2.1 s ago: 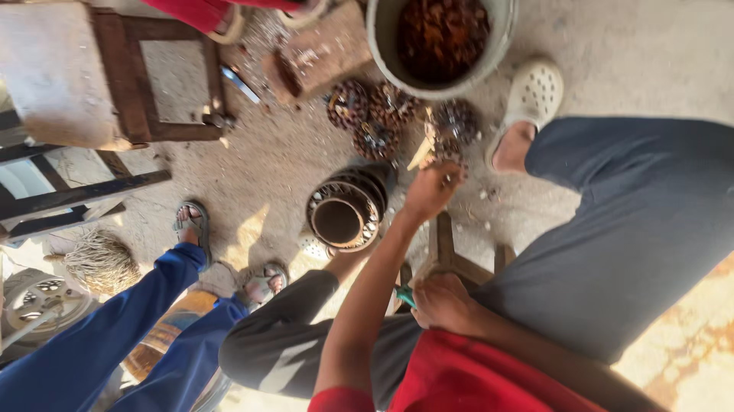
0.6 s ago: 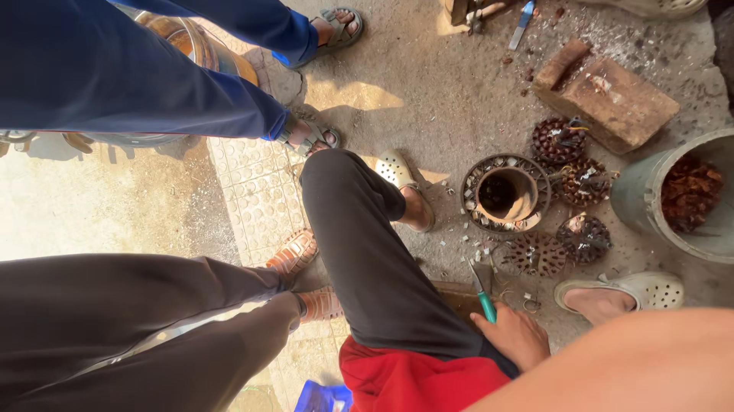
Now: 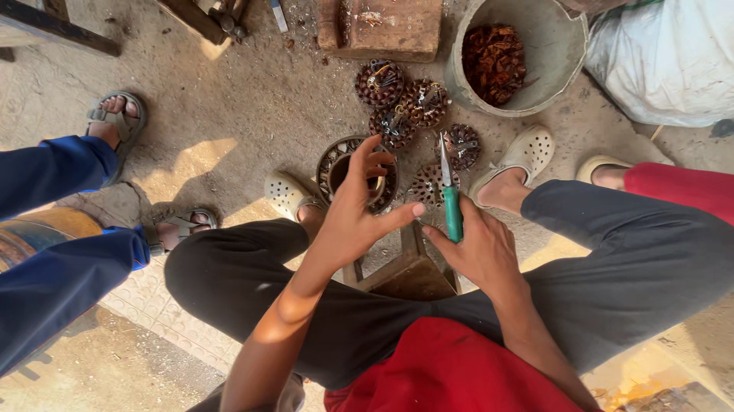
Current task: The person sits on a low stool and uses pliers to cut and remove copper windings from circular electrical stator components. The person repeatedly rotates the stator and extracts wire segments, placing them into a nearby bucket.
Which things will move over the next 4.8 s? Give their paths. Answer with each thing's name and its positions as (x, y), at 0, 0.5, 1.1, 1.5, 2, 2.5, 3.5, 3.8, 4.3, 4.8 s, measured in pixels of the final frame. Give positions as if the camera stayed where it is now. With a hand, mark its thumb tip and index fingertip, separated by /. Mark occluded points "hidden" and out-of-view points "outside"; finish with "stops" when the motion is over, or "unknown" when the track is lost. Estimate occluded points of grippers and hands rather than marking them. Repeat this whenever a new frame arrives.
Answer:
green-handled pliers: (450, 197) (254, 121) (268, 109) (278, 113) (270, 128) (354, 138) (443, 239) (441, 232) (429, 227) (418, 215)
round stator with copper windings: (424, 103) (425, 99) (436, 129) (432, 164) (393, 175) (380, 185) (373, 179) (379, 179) (378, 183) (364, 178)
left hand: (414, 209)/(377, 143) (281, 123)/(273, 105) (296, 116)/(288, 98) (304, 119)/(296, 98) (295, 131)/(285, 113) (369, 154)/(352, 131) (362, 141)/(336, 138) (379, 146)/(351, 136) (361, 135)/(349, 133) (351, 131)/(348, 131)
right hand: (427, 230)/(452, 200) (425, 113)/(449, 86) (467, 109)/(464, 112) (475, 150)/(464, 155) (409, 178)/(410, 170) (397, 176)/(390, 162) (451, 263)/(437, 250) (450, 252)/(441, 238) (439, 244)/(443, 224) (424, 227)/(419, 206)

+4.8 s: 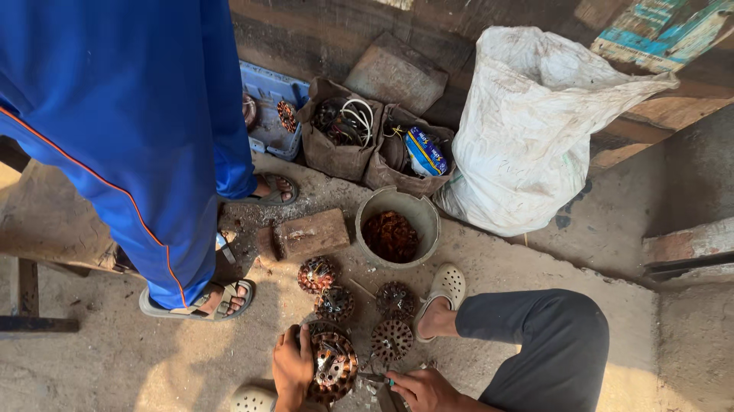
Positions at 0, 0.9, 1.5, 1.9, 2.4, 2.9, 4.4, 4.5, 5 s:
green-handled pliers: (384, 380) (382, 379) (379, 383) (389, 379) (389, 378) (394, 392) (417, 305) (421, 303) (429, 262)
left hand: (303, 325)/(301, 327) (302, 328)/(297, 326) (308, 328)/(294, 326) (314, 325)/(299, 324) (317, 325)/(297, 328) (321, 325)/(294, 327) (309, 326)/(288, 325) stops
right hand: (393, 389)/(382, 370) (380, 399)/(380, 377) (381, 393)/(382, 376) (392, 406)/(391, 375) (387, 404)/(401, 375) (403, 411)/outside (418, 324)/(408, 316) (424, 328)/(412, 319) (435, 288)/(441, 250)

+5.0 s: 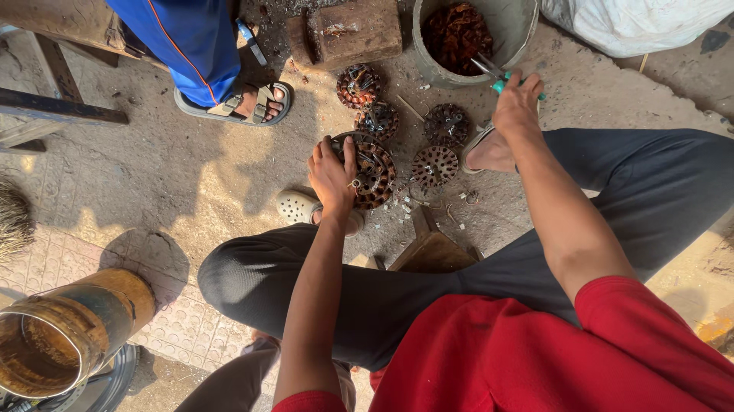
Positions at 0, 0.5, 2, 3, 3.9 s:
green-handled pliers: (501, 78) (455, 162) (439, 164) (434, 179) (433, 141)
round stator with copper windings: (366, 176) (370, 176) (376, 180) stops
left hand: (347, 139)/(325, 137) (353, 138)/(328, 137) (363, 139)/(333, 137) stops
right hand: (500, 112)/(522, 61) (476, 180)/(459, 167) (448, 174)/(445, 163) (437, 190)/(435, 186) (442, 138)/(425, 120)

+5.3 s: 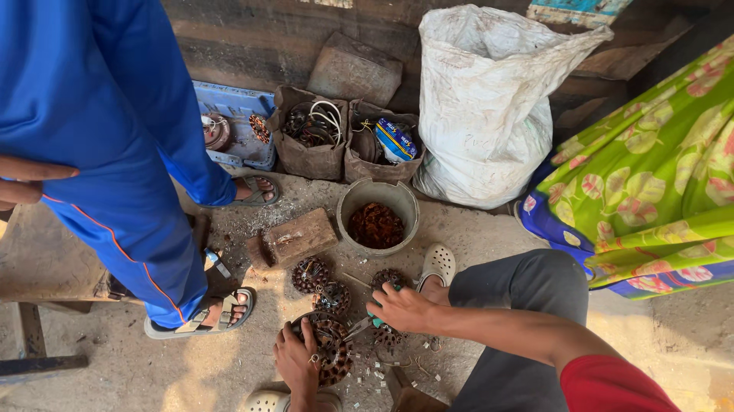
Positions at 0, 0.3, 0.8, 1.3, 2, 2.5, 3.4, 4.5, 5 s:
green-handled pliers: (370, 319) (372, 329) (384, 342) (392, 324) (395, 358) (391, 333) (425, 346) (412, 285) (430, 290)
round stator with copper windings: (326, 354) (323, 354) (327, 354) (339, 356) stops
right hand: (390, 312)/(378, 303) (383, 343)/(388, 335) (386, 355)/(390, 350) (406, 312)/(390, 307) (400, 356)/(406, 376) (403, 339)/(386, 312) (422, 357)/(422, 370) (426, 294)/(428, 293) (436, 299)/(433, 297)

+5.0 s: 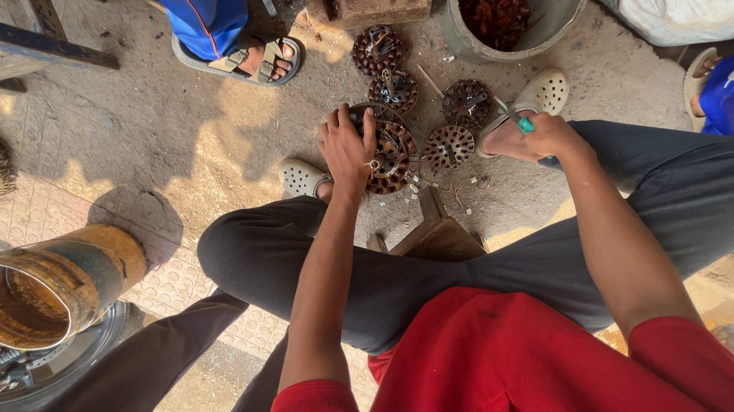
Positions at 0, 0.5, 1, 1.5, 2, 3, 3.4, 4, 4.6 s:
green-handled pliers: (518, 120) (459, 151) (466, 151) (455, 138) (446, 149) (441, 180) (439, 191) (438, 188) (451, 176)
left hand: (368, 111)/(341, 106) (370, 111)/(345, 106) (374, 108)/(347, 105) (374, 110)/(346, 104) (373, 114)/(349, 107) (390, 109)/(363, 96) (392, 109)/(368, 97) (390, 104)/(368, 97) (359, 127)/(332, 126)
right hand: (521, 135)/(516, 131) (486, 164)/(461, 145) (488, 161)/(474, 149) (463, 149)/(468, 137) (451, 154)/(445, 141) (430, 205)/(429, 165) (441, 215)/(441, 213) (441, 201)/(444, 161) (465, 186)/(462, 166)

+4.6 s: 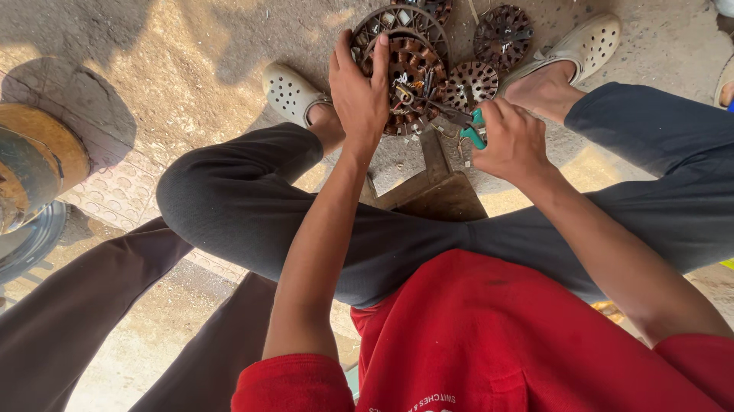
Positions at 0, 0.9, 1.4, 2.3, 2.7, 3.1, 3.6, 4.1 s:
green-handled pliers: (468, 122) (484, 131) (492, 179) (492, 163) (524, 141) (487, 149) (442, 153) (478, 141)
small clump of copper wire: hidden (448, 106) (481, 128) (499, 73) (583, 11) hidden hidden hidden
left hand: (381, 39)/(343, 29) (403, 33)/(348, 6) (389, 33)/(344, 11) (487, 100)/(464, 97) (573, 39)/(525, 44) outside (397, 23)/outside (402, 23)/(372, 9)
right hand: (479, 137)/(484, 114) (481, 156)/(468, 143) (492, 203)/(467, 198) (486, 194)/(470, 170) (507, 165)/(499, 145) (480, 176)/(468, 160) (438, 175)/(453, 151) (483, 168)/(470, 151)

